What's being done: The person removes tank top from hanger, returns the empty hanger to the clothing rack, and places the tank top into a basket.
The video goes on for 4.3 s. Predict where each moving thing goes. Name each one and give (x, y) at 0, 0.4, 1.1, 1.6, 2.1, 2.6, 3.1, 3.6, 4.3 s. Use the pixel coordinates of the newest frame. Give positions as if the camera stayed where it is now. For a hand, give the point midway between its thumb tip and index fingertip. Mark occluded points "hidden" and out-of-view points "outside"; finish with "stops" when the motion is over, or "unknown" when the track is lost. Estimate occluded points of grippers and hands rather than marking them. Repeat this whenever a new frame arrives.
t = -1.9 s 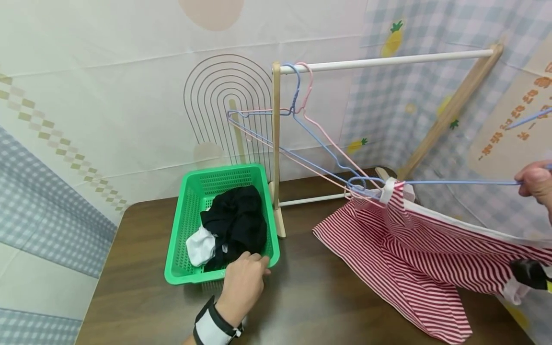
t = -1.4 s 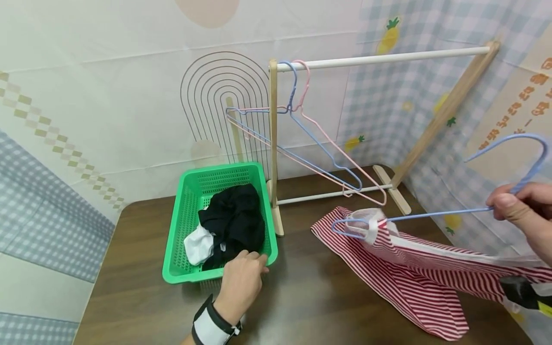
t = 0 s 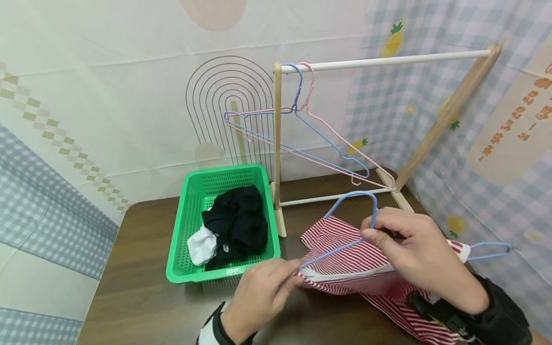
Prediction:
red and white striped tank top: (375, 273) (371, 273) (376, 274) (375, 274) (372, 280) (370, 280) (364, 284) stops
blue wire hanger: (379, 242) (381, 241) (407, 233) (414, 225) (429, 185) (445, 146) (463, 129) (453, 140) (371, 112)
left hand: (307, 270) (301, 269) (287, 257) (283, 249) (297, 261) (297, 263) (293, 262) (284, 254) (282, 253)
right hand: (367, 239) (375, 237) (400, 219) (419, 209) (446, 165) (481, 139) (506, 126) (474, 119) (375, 96)

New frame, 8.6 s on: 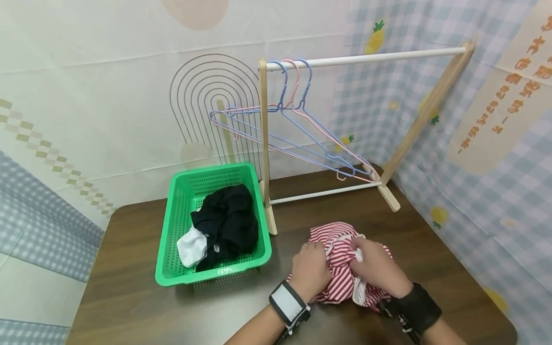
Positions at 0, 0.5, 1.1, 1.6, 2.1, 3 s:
red and white striped tank top: (342, 265) (318, 228) (264, 200) (229, 200) (225, 216) (227, 232)
left hand: (325, 258) (304, 225) (252, 200) (215, 198) (207, 208) (218, 217)
right hand: (353, 257) (330, 222) (277, 194) (239, 191) (230, 201) (231, 214)

